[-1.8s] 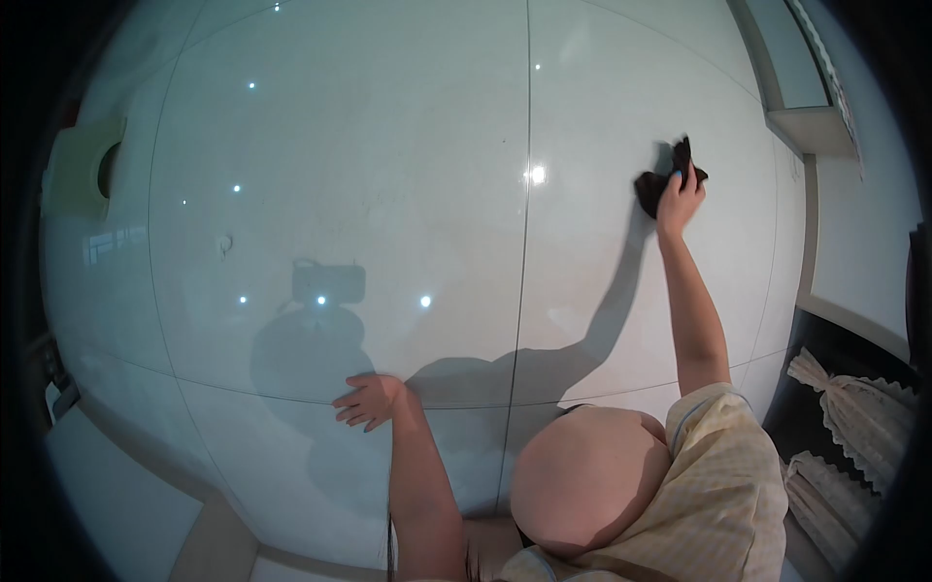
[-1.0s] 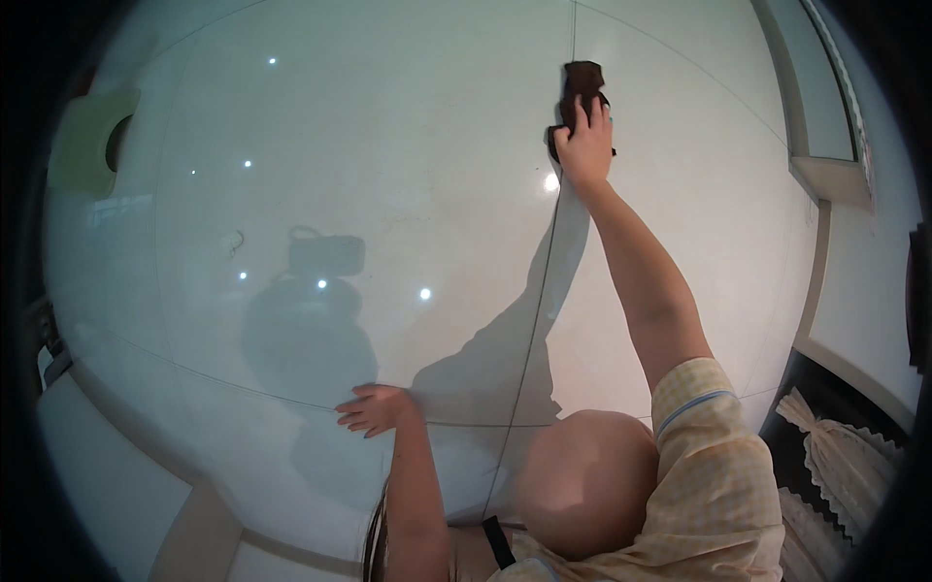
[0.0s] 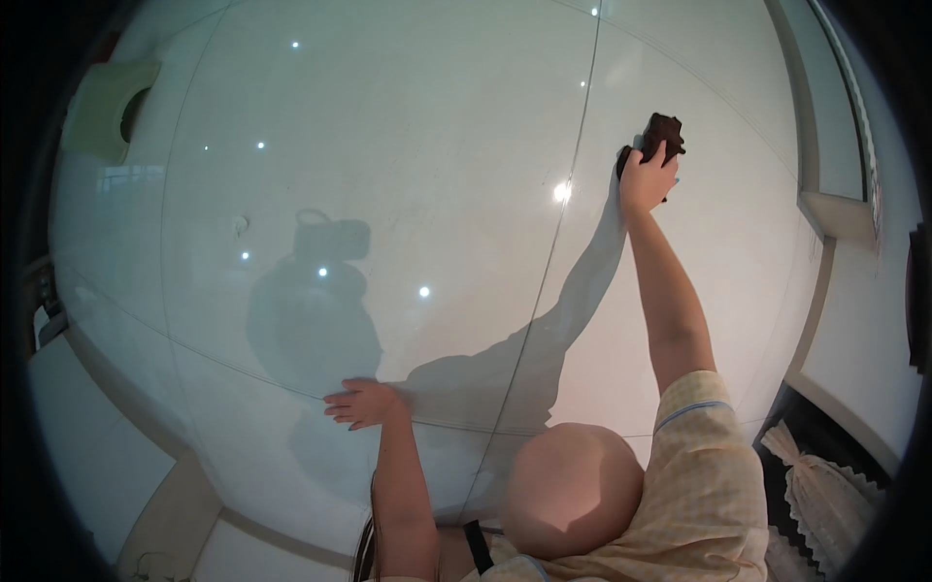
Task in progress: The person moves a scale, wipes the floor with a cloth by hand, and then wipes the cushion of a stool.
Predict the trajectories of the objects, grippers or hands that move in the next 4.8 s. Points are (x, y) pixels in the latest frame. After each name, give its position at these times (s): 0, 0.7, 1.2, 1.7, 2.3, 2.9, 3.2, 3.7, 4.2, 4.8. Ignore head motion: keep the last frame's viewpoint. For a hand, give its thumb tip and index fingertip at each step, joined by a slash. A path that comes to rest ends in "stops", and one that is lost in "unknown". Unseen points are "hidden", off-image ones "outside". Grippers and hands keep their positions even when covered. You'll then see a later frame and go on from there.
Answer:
dark brown cloth: (657, 141) (634, 153) (633, 151) (614, 191) hidden hidden hidden hidden hidden hidden
left hand: (343, 381)/(325, 400) (341, 383)/(324, 401) (340, 382)/(323, 401) (368, 375)/(346, 379) outside unknown
right hand: (640, 152)/(663, 142) (605, 162)/(631, 153) (605, 159)/(631, 150) (625, 200)/(631, 174) unknown

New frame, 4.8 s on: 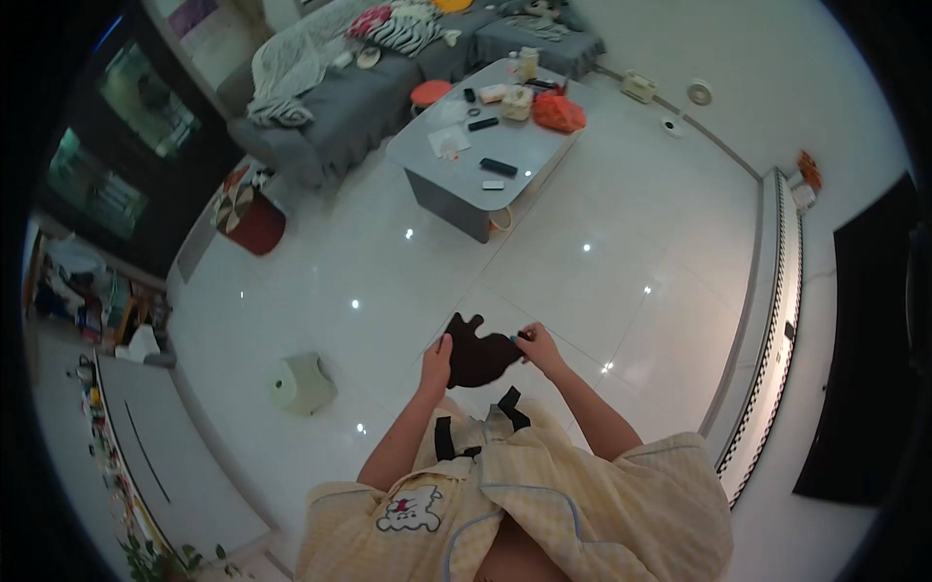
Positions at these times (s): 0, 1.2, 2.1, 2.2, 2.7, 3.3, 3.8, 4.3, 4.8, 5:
dark brown cloth: (476, 354) (337, 136) (347, 65) (355, 66) (397, 57) (414, 95) (397, 68) (385, 36) (375, 57) (356, 76)
wheeled stool with round coral cushion: (430, 95) (430, 95) (430, 95) (430, 95) (430, 95) (435, 97) (424, 73) (406, 39) (359, 77) (323, 109)
left hand: (448, 334)/(455, 334) (337, 127)/(342, 133) (349, 62)/(351, 67) (355, 62)/(357, 67) (398, 53)/(397, 58) (425, 90)/(421, 95) (408, 64)/(406, 67) (394, 33)/(404, 34) (373, 62)/(385, 62) (348, 92)/(356, 95)
right hand: (514, 339)/(523, 335) outside outside outside (422, 54)/(420, 57) (443, 95)/(449, 101) (433, 77)/(439, 77) (400, 43)/(411, 45) (334, 87)/(336, 95) (298, 113)/(293, 125)

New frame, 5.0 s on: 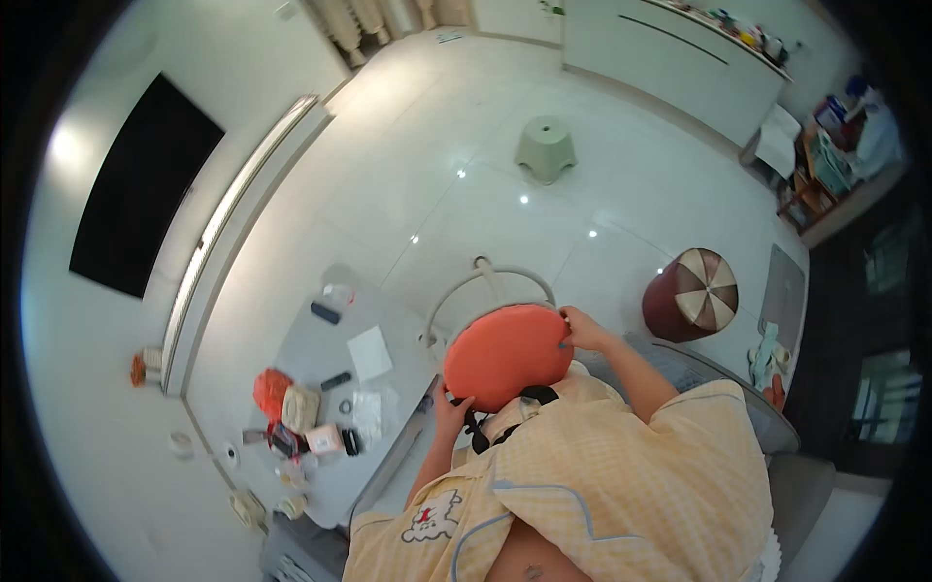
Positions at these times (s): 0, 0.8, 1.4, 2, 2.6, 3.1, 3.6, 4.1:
dark brown cloth: (455, 435) (543, 218) (590, 116) (613, 81) (607, 39) (615, 46) (602, 96) (610, 66)
wheeled stool with round coral cushion: (507, 355) (604, 217) (636, 121) (649, 87) (635, 45) (631, 44) (613, 86) (610, 60)
left hand: (470, 398)/(446, 381) (561, 204)/(560, 191) (603, 107)/(604, 103) (623, 77)/(619, 78) (609, 34)/(608, 35) (608, 39)/(608, 45) (598, 88)/(593, 96) (606, 61)/(604, 65)
right hand: (558, 345)/(556, 316) (635, 247)/(644, 252) (663, 144)/(672, 152) (676, 106)/(680, 111) (655, 59)/(658, 66) (647, 50)/(647, 55) (626, 84)/(627, 89) (622, 62)/(618, 64)

